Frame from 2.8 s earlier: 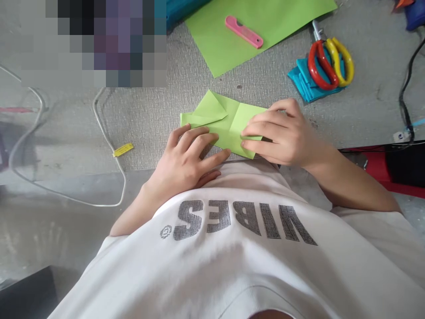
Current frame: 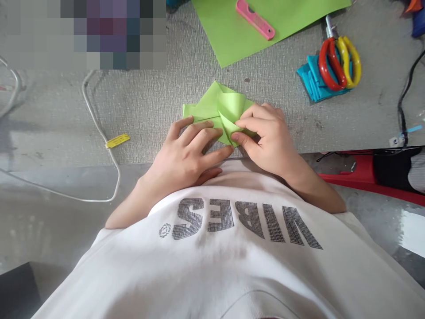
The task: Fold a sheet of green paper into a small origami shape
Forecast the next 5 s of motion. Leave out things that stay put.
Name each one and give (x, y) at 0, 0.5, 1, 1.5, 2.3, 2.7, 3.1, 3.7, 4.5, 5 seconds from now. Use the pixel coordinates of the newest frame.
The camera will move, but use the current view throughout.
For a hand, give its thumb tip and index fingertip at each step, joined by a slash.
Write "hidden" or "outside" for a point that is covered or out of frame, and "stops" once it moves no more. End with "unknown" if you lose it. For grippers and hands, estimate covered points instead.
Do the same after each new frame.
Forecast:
folded green origami paper: (224, 113) (224, 114) (221, 112) (221, 112) (220, 112) (227, 114) (227, 113) (229, 114) (227, 114) (245, 131)
left hand: (220, 163)/(230, 150) (221, 163)/(230, 149) (221, 163)/(230, 150) (221, 163)/(232, 148) (219, 163)/(233, 147) (220, 164)/(232, 148) (219, 164)/(233, 149) (219, 162)/(233, 148) (220, 158)/(233, 145) (213, 151)/(209, 153)
right hand: (234, 133)/(228, 135) (234, 135)/(230, 139) (231, 132)/(232, 134) (232, 133)/(233, 134) (218, 114)/(228, 83) (238, 127)/(256, 88) (232, 126)/(249, 88) (243, 92)/(254, 68) (240, 159)/(236, 147) (256, 153)/(265, 119)

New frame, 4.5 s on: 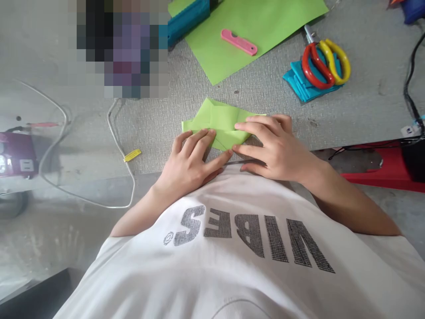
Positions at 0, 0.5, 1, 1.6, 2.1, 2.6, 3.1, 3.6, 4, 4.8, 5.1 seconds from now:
folded green origami paper: (222, 123) (232, 137) (204, 97) (222, 125) (218, 124) (218, 125) (218, 127) (218, 129) stops
left hand: (220, 164)/(230, 150) (206, 157)/(204, 159) (197, 115)/(181, 116) (204, 141)/(199, 123) (205, 152)/(195, 129) unknown
right hand: (238, 163)/(234, 152) (247, 156)/(244, 126) (220, 141)/(234, 65) (228, 113)/(223, 91) (228, 177)/(218, 153) (232, 172)/(225, 153) (240, 171)/(227, 160) (241, 171)/(227, 165) (242, 172)/(230, 166) (241, 171)/(227, 159) (238, 170)/(229, 159)

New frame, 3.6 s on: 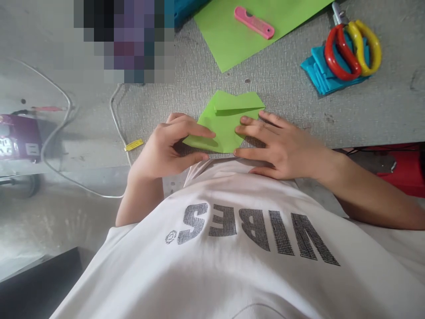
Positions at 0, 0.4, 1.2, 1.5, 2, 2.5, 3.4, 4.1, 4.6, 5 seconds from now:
left hand: (214, 162)/(212, 145) (214, 184)/(211, 160) (209, 151)/(211, 149) (213, 148)/(207, 144) (216, 146)/(217, 107) (220, 157)/(210, 144) (209, 150)/(206, 131) (219, 153)/(210, 103) (217, 146)/(210, 98) (220, 149)/(211, 93)
right hand: (246, 167)/(232, 160) (247, 168)/(235, 162) (246, 167)/(232, 154) (243, 166)/(234, 154) (245, 165)/(232, 154) (246, 167)/(233, 154) (241, 165)/(222, 142) (228, 168)/(208, 132) (226, 153)/(217, 134) (230, 147)/(218, 134)

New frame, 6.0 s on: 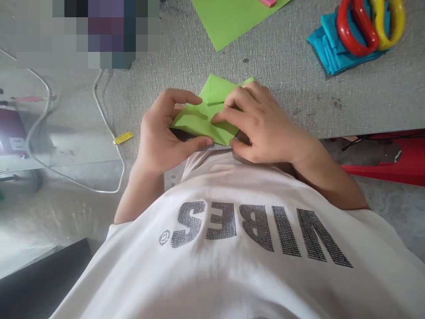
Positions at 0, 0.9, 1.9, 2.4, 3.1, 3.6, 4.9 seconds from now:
folded green origami paper: (209, 112) (209, 113) (214, 128) (218, 121) (216, 123) (212, 115) (213, 115)
left hand: (215, 142)/(199, 105) (196, 155)/(168, 98) (212, 172)/(221, 131) (215, 153)/(218, 128) (213, 162)/(194, 149) (212, 135)/(200, 127) (214, 132)/(207, 139)
right hand: (230, 136)/(213, 124) (229, 138)/(218, 128) (234, 144)/(224, 137) (239, 135)/(228, 132) (241, 132)/(225, 134) (238, 136)/(223, 132) (232, 132)/(223, 130)

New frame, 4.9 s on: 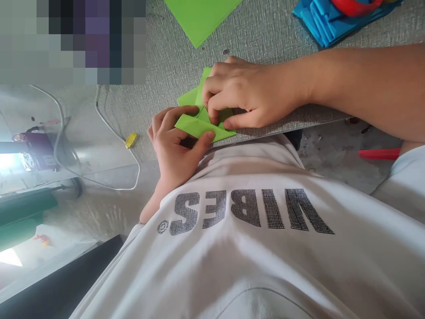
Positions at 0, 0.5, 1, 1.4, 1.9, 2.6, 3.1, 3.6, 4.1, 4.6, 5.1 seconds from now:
folded green origami paper: (202, 113) (203, 112) (204, 120) (205, 122) (204, 121) (208, 125) (211, 122) (211, 123) (210, 122) (207, 114) (205, 111)
left hand: (206, 130)/(201, 138) (207, 128)/(204, 126) (217, 154)/(205, 115) (218, 169)/(202, 125) (206, 154)/(201, 151) (216, 148)/(219, 140) (214, 145)/(217, 133) (218, 146)/(225, 128) (222, 155)/(212, 135) (219, 127)/(210, 137) (215, 127)/(209, 128)
right hand: (222, 128)/(215, 127) (225, 133)/(216, 125) (231, 125)/(216, 125) (234, 131)/(218, 128) (235, 128)/(220, 129) (233, 119)/(221, 125) (244, 104)/(226, 122) (242, 118)/(230, 123) (242, 121)/(233, 125) (239, 116)/(232, 124) (235, 126)/(235, 121)

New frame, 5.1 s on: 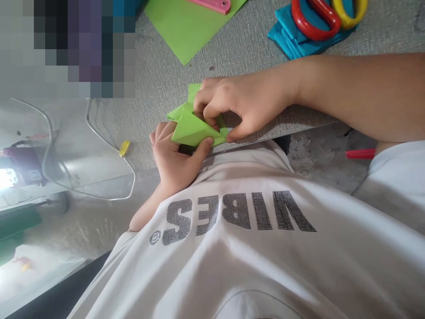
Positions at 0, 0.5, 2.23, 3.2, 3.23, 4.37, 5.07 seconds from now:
left hand: (206, 136)/(200, 137) (210, 138)/(198, 152) unknown
right hand: (225, 134)/(225, 130) (224, 138)/(223, 133) (219, 137)/(229, 133) (212, 136)/(226, 130) stops

